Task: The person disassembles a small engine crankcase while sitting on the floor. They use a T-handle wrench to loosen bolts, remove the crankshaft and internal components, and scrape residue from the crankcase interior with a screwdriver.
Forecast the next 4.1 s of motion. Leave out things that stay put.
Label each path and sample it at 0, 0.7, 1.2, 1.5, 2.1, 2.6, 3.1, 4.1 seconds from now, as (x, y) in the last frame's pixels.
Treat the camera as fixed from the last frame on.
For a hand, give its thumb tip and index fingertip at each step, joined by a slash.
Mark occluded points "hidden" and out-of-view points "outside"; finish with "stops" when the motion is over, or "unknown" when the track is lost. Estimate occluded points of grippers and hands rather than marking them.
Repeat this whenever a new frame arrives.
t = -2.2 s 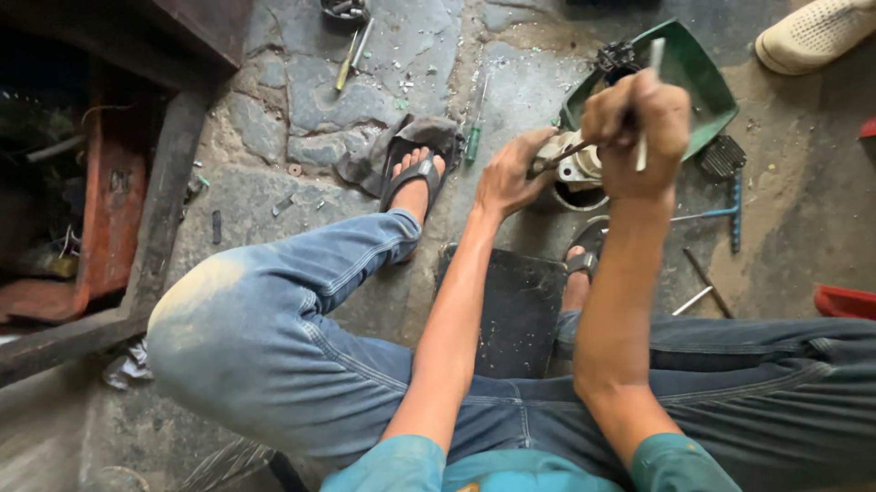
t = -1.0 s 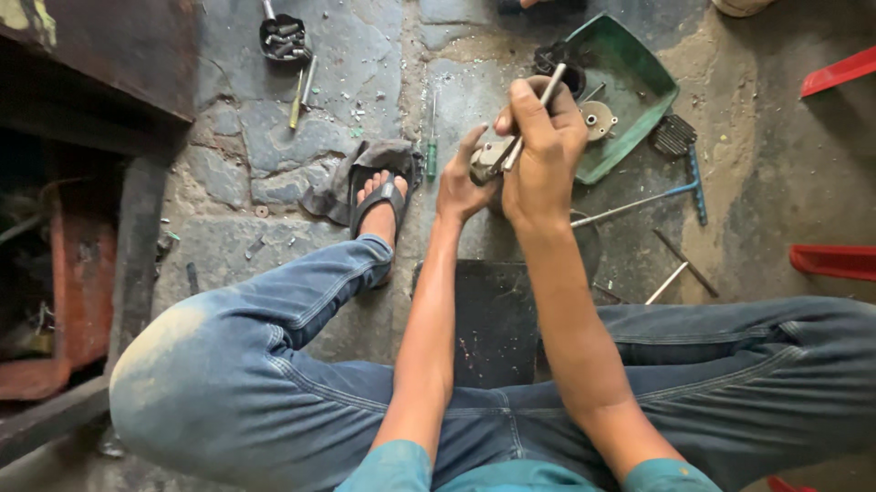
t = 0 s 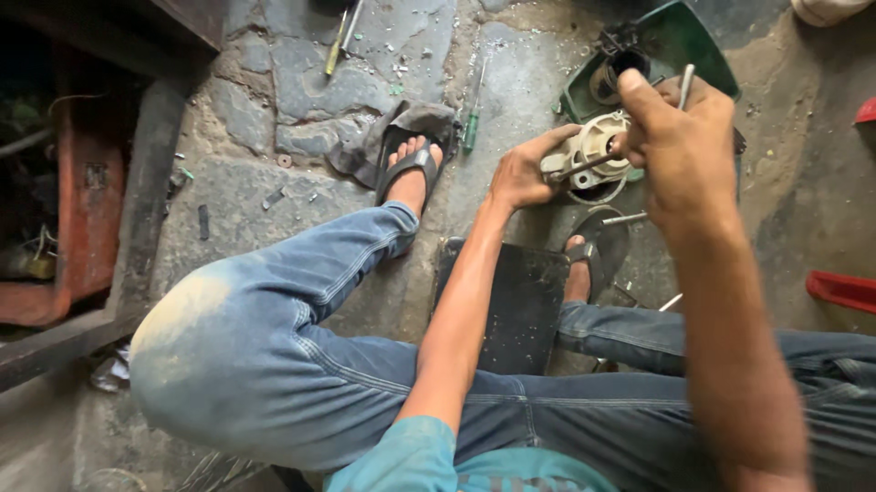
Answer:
steel T-handle wrench: (609, 156) (627, 147) (623, 138) (635, 151) (641, 158) (596, 207) (602, 188) (645, 180)
beige cast metal housing: (589, 153) (585, 158) (577, 151) (592, 152) (604, 143) (599, 174) (611, 176) (583, 170)
left hand: (568, 181)/(575, 129) (572, 196)/(576, 131) (568, 195)/(569, 132) (577, 199)/(575, 132) (586, 197)/(578, 125) (568, 201)/(591, 151) (574, 196)/(579, 152) (573, 183)/(575, 138)
right hand: (628, 79)/(649, 111) (593, 150)/(638, 123) (601, 155)/(625, 117) (628, 165)/(652, 124) (672, 169)/(694, 126) (593, 252)/(576, 222) (619, 206)/(623, 156) (615, 139)/(632, 127)

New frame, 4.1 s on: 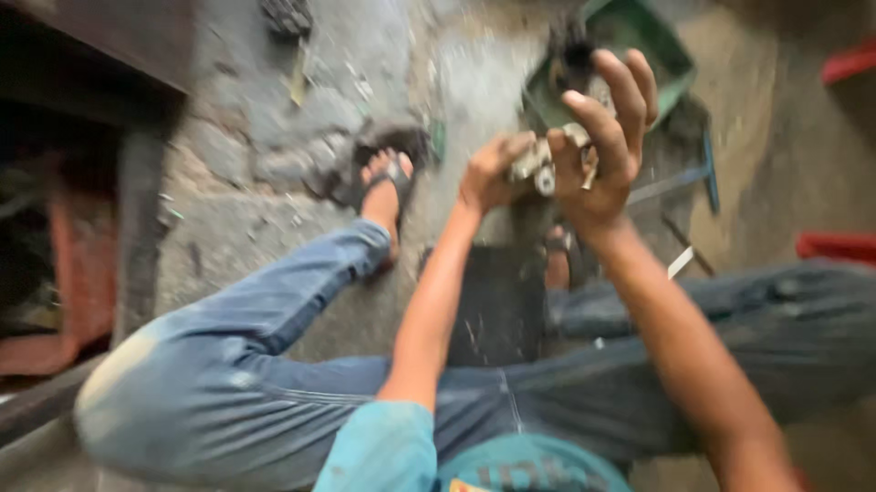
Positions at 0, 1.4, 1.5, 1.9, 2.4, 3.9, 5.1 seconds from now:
steel T-handle wrench: (572, 164) (567, 165) (589, 157) (564, 168) (557, 156) (535, 156) (605, 156)
beige cast metal housing: (547, 161) (533, 174) (525, 167) (520, 170) (539, 166) (542, 165) (556, 163)
small cylindrical solenoid: hidden hidden hidden hidden hidden (499, 174) (435, 91)
left hand: (541, 175)/(534, 131) (516, 140)/(506, 139) (516, 142)/(501, 135) (509, 147)/(502, 133) (530, 144)/(508, 138) (539, 179)/(513, 159) (490, 154)/(505, 156)
right hand: (538, 128)/(550, 115) (557, 140)/(563, 115) (576, 137)/(568, 118) (569, 152)/(569, 138) (599, 154)/(577, 143) (637, 150)/(619, 147) (700, 136)/(663, 139)

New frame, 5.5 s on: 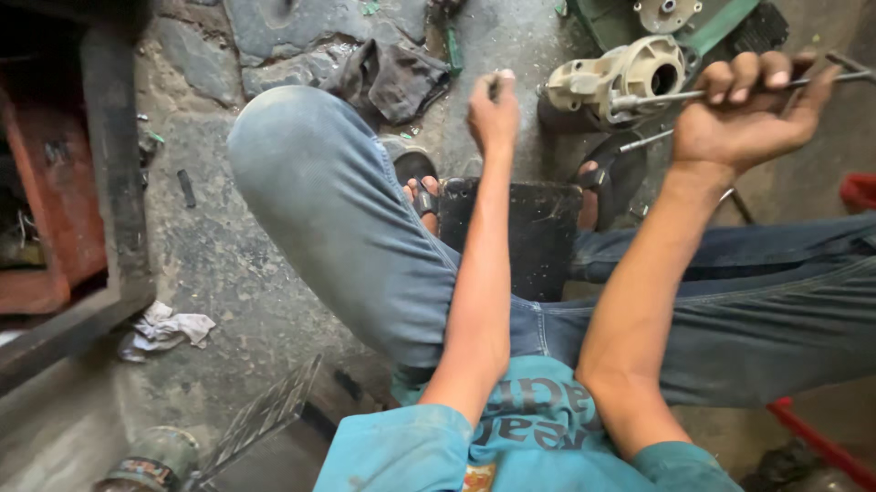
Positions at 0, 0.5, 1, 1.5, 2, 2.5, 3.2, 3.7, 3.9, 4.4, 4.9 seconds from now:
steel T-handle wrench: (746, 89) (709, 184) (701, 163) stops
beige cast metal housing: (619, 82) (619, 82) (619, 82) (619, 82) (630, 69) (666, 98) (809, 180) (860, 175) (806, 149) (737, 119) (735, 113)
grey steel tube: (564, 115) (564, 115) (564, 115) (564, 115) (564, 115) (564, 115) (612, 3) outside outside outside (531, 87)
small metal plunger: (494, 89) (507, 37) outside (437, 75) hidden hidden hidden hidden hidden hidden hidden
left hand: (508, 58)/(506, 68) (516, 122)/(517, 120) outside (452, 37)/(434, 49) (492, 66)/(468, 68) (482, 70)/(464, 66) (584, 69)/(567, 37) (552, 12)/outside outside outside (526, 139)/(519, 100)
right hand: (845, 68)/(800, 71) (783, 193)/(746, 162) (779, 144)/(768, 135) (674, 37)/(683, 23) (538, 104)/(539, 97) (650, 114)/(632, 70) (835, 139)/outside (859, 143)/outside (797, 125)/(857, 79) (709, 95)/(748, 42) (707, 81)/(753, 21)

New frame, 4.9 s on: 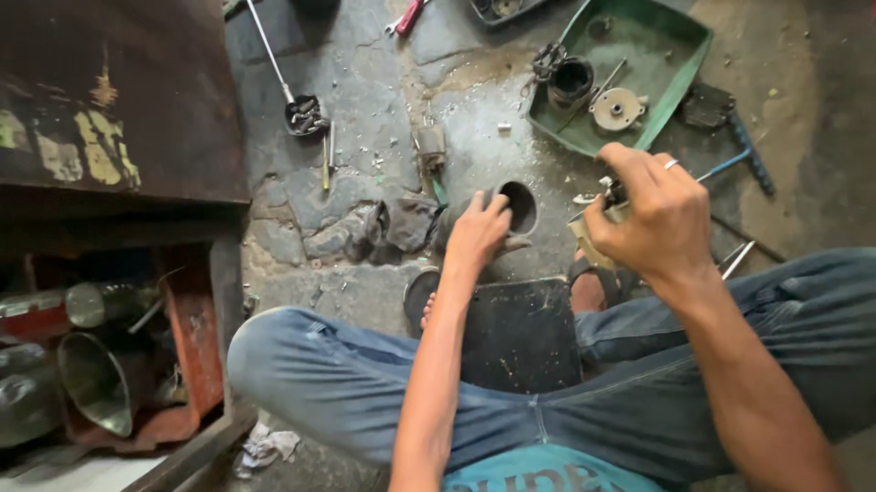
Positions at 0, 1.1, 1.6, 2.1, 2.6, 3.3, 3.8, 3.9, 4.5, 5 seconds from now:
beige cast metal housing: (602, 225) (608, 158) (595, 131) stops
grey steel tube: (493, 216) (489, 234) (491, 239) (489, 234) (510, 245) (531, 213) (525, 219) stops
armature shaft with pinion gear: (438, 232) (438, 232) (438, 232) (438, 232) (455, 239) (373, 219) (382, 205) (378, 201) (370, 187) (390, 184)
small metal plunger: hidden hidden hidden hidden hidden (432, 236) (439, 239) (440, 240) (496, 129) (665, 159)
left hand: (521, 245)/(505, 217) (497, 270)/(513, 244) (519, 258)/(522, 251) (526, 252)/(538, 250) (458, 248)/(459, 206) (375, 237)/(360, 214) (412, 215)/(399, 222) (411, 215)/(395, 220) (404, 201)/(377, 210) (416, 189)/(404, 197)
right hand: (600, 195)/(606, 153) (649, 133)/(672, 134) (608, 133)/(648, 108) (546, 226)/(534, 202) (529, 274)/(514, 212) (521, 212)/(503, 182) (474, 256)/(476, 246) (452, 245)/(458, 235) (511, 150)/(516, 113) (720, 89)/(686, 125)

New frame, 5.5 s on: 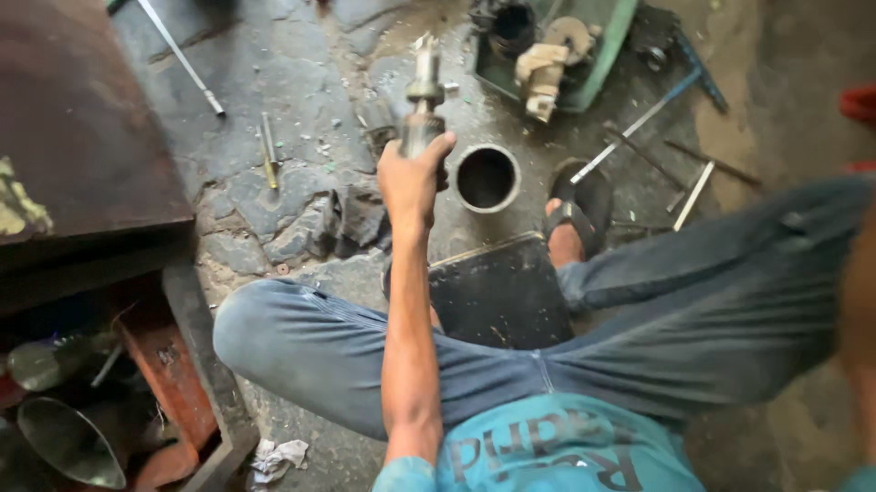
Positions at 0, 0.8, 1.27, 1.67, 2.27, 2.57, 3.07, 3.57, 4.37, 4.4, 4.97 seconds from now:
armature shaft with pinion gear: (423, 120) (602, 24) (613, 22) stops
small cylindrical solenoid: (376, 120) (376, 120) (379, 116) (381, 113) outside outside outside outside stops
small silver bushing: (451, 87) (451, 87) (451, 87) (451, 87) (452, 92) (453, 94) (413, 141) (371, 189) (372, 192) (373, 190) (354, 103)
left hand: (448, 135)/(432, 147) (629, 33)/(603, 45) (406, 100)/(389, 75) (396, 105)/(371, 86) outside (455, 102)/(449, 89) (469, 110)/(471, 88) (374, 157)/(358, 162) (369, 165)/(376, 160) (369, 161)/(381, 158) (344, 88)/(300, 76)

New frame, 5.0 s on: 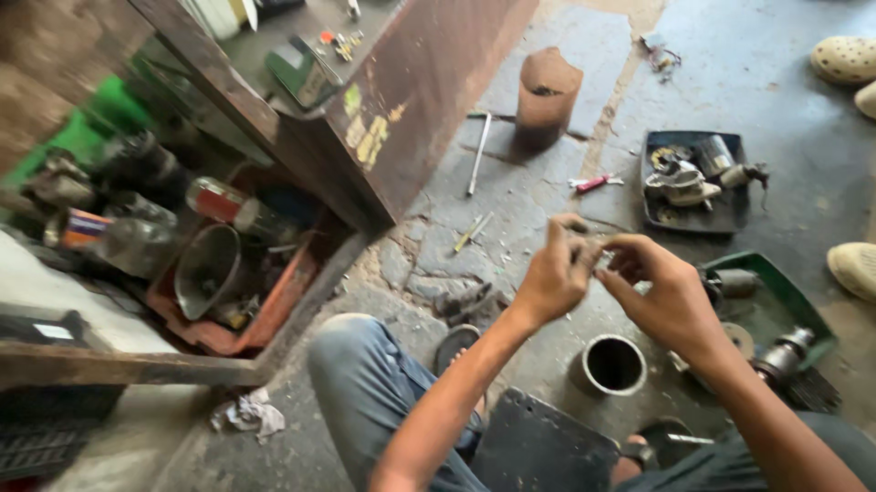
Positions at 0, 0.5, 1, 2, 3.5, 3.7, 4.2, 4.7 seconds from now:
small silver bushing: (602, 260) (526, 322) (497, 345) hidden hidden hidden hidden hidden
left hand: (594, 249)/(577, 226) (566, 295)/(582, 234) (534, 307)/(563, 279) (524, 272)/(537, 251) (550, 361)/(576, 350) (560, 369)/(594, 366) (550, 368)/(590, 355) (602, 404)/(643, 408)
right hand: (605, 274)/(611, 241) (572, 299)/(568, 278) (536, 328)/(529, 328) (596, 345)/(584, 332) outside/(509, 460) (509, 456)/(501, 420) (731, 443)/(715, 396) (689, 383)/(704, 383)

